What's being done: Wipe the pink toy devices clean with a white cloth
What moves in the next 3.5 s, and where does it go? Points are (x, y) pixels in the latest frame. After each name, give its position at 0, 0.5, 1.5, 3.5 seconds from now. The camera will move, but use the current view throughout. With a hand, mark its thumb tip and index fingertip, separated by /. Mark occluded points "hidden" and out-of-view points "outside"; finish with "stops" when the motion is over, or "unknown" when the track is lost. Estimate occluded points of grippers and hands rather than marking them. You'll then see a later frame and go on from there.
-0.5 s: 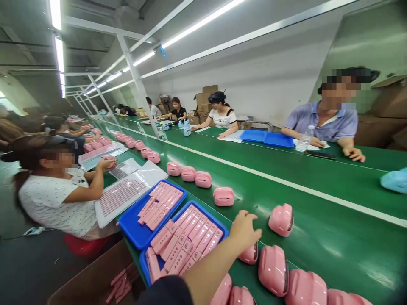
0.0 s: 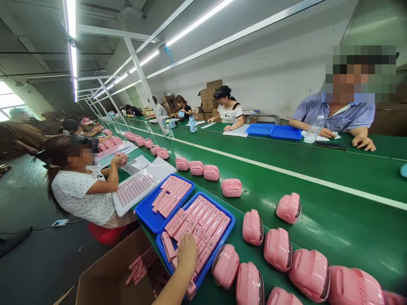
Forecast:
pink toy microphone: hidden (271, 284) hidden outside
left hand: (199, 246)/(196, 239) (274, 294)/(271, 261) unknown

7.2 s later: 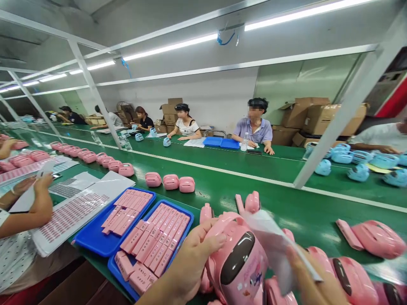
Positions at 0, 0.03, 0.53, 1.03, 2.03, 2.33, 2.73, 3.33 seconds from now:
white cloth: (277, 246) (274, 247) (260, 242) (272, 242) (285, 247) (289, 249) (299, 256) (356, 304)
pink toy speaker with handle: (235, 258) (237, 261) (237, 274) (240, 272) (279, 303) (264, 285) (264, 282) outside
left hand: (228, 236)/(234, 222) (231, 238)/(237, 223) (249, 242)/(253, 229) (255, 240)/(255, 224) (283, 274)/(293, 249) (281, 258)/(282, 233) (287, 262)/(289, 241) (285, 272)/(289, 277)
right hand: (281, 256)/(270, 235) (273, 262)/(265, 237) (258, 294)/(254, 249) outside/(263, 254) unknown

